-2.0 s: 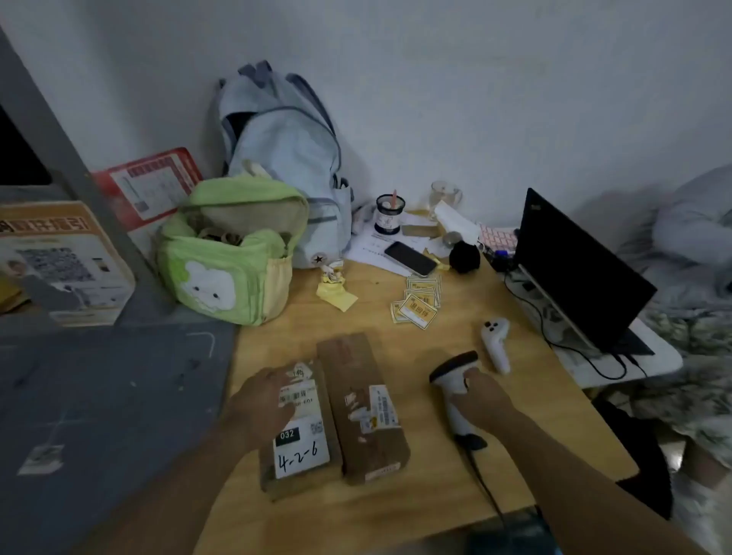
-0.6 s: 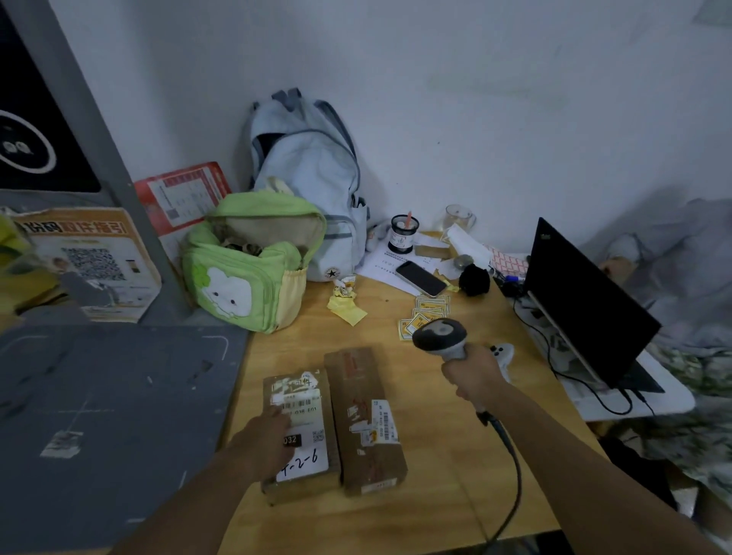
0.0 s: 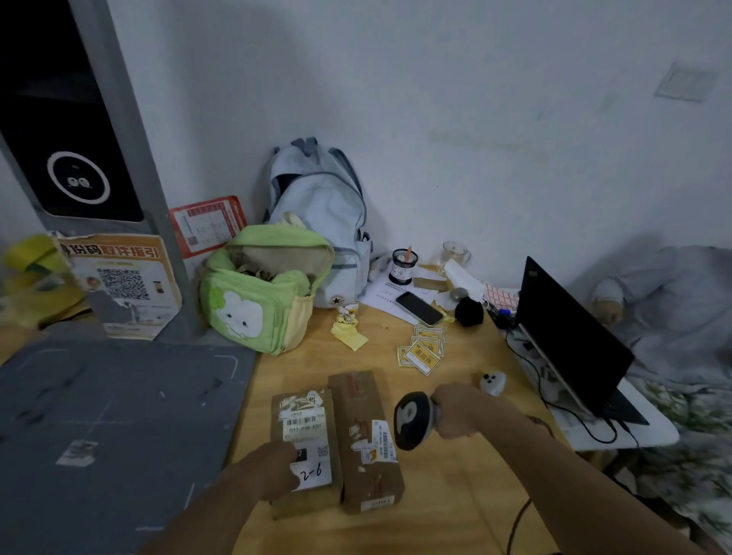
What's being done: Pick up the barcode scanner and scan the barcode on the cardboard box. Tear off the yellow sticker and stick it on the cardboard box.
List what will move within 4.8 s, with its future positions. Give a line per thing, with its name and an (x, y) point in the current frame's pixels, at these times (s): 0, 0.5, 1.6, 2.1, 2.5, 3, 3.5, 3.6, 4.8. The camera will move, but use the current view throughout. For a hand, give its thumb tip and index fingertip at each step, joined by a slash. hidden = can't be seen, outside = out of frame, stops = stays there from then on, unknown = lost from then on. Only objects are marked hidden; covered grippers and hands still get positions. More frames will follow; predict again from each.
gray and black barcode scanner: (426, 417) (420, 413) (437, 494) (435, 487) stops
yellow printed sticker: (422, 357) (422, 357) (422, 357) (422, 357) (422, 357) (422, 357) (423, 354) (422, 356) (409, 269)
left hand: (298, 472)/(295, 449) (294, 474)/(295, 454) (291, 466)/(295, 447) (295, 466)/(295, 454) (340, 404)/(344, 411) (399, 361)/(395, 336) (410, 346)/(408, 342) (410, 350)/(410, 349) (409, 260)/(416, 268)
right hand: (442, 419)/(439, 415) (435, 418)/(435, 417) (427, 508)/(442, 475) (447, 477)/(451, 469) (467, 412)/(463, 405) (458, 345)/(461, 328) (438, 358)/(439, 350) (436, 358)/(437, 354) (412, 265)/(410, 266)

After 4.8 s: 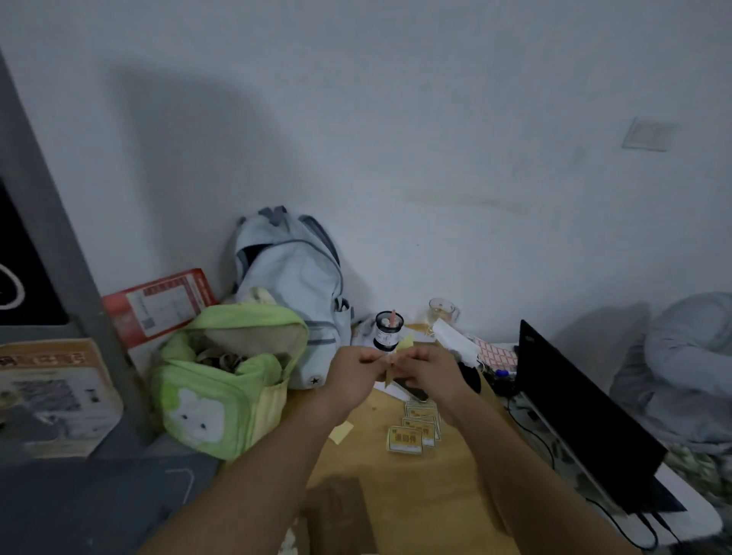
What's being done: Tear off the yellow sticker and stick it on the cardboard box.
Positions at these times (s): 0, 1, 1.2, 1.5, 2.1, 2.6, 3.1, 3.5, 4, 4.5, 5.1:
long brown cardboard box: (340, 524) (340, 524) (340, 524) (340, 524) (340, 524) (340, 524) (340, 524) (340, 524) (340, 524) outside (356, 493)
yellow printed sticker: (390, 366) (324, 289) (331, 268) (317, 338) (355, 392) (350, 434) (352, 495) (348, 514) (349, 529) (348, 533) (354, 456)
pale yellow sticker backing paper: (404, 343) (393, 324) (391, 327) (401, 385) (418, 490) stops
left hand: (390, 354)/(399, 363) (316, 248)/(327, 266) (321, 263)/(326, 269) (312, 357)/(303, 326) (349, 398)/(336, 369) (335, 429)/(327, 430) (335, 488)/(332, 486) (331, 512)/(331, 507) (337, 550)/(325, 505) (331, 535)/(309, 524) (335, 450)/(324, 452)
right hand: (394, 358)/(391, 363) (416, 310)/(419, 316) (421, 336)/(422, 341) (419, 413)/(417, 414) (358, 387)/(360, 391) (381, 434)/(378, 435) (375, 496)/(378, 483) (367, 524)/(375, 512) (367, 539)/(378, 529) (367, 535)/(360, 540) (360, 474)/(354, 458)

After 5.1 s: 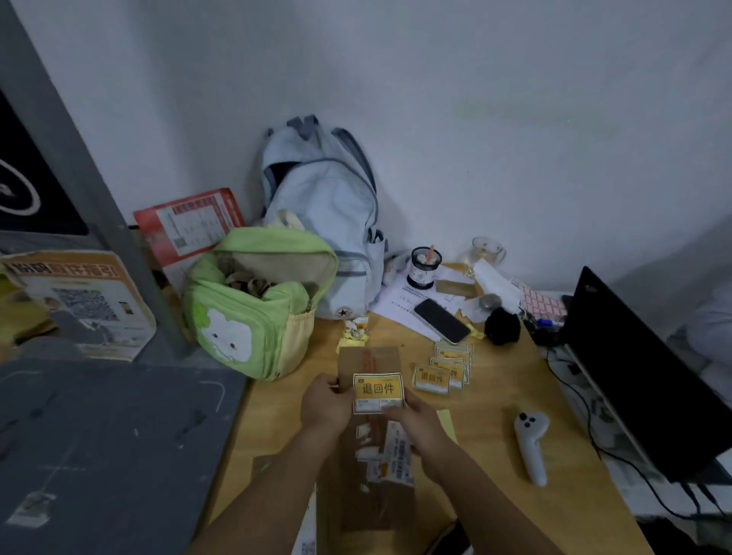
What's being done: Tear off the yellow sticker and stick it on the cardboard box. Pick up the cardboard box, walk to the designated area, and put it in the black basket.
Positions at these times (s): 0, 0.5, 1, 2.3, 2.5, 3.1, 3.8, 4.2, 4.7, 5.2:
long brown cardboard box: (375, 437) (421, 313) (557, 198) hidden hidden hidden hidden hidden hidden hidden
yellow printed sticker: (377, 392) (418, 252) (535, 114) hidden hidden hidden hidden hidden hidden hidden
left hand: (358, 385)/(347, 386) (389, 246)/(376, 237) (505, 133)/(466, 121) unknown
right hand: (382, 411)/(376, 396) (427, 282)/(427, 250) (572, 149)/(579, 118) unknown

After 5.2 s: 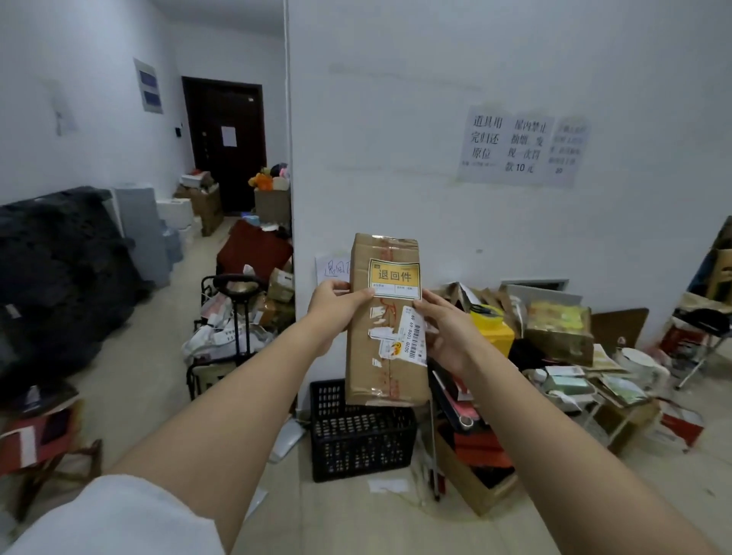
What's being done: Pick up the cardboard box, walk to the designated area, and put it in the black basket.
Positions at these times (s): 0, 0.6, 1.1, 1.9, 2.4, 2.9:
long brown cardboard box: (387, 320) (358, 260) (343, 250) (337, 309) (334, 350) (332, 386)
yellow printed sticker: (395, 279) (361, 238) (345, 233) (336, 298) (334, 342) (333, 379)
left hand: (373, 286)/(354, 283) (349, 240)/(339, 241) (334, 235)/(327, 236) (329, 303)/(324, 304) (331, 345)/(327, 345) (333, 382)/(331, 381)
right hand: (412, 306)/(411, 291) (372, 251)/(371, 244) (354, 243)/(352, 239) (345, 300)/(339, 300) (340, 345)/(336, 344) (336, 383)/(334, 381)

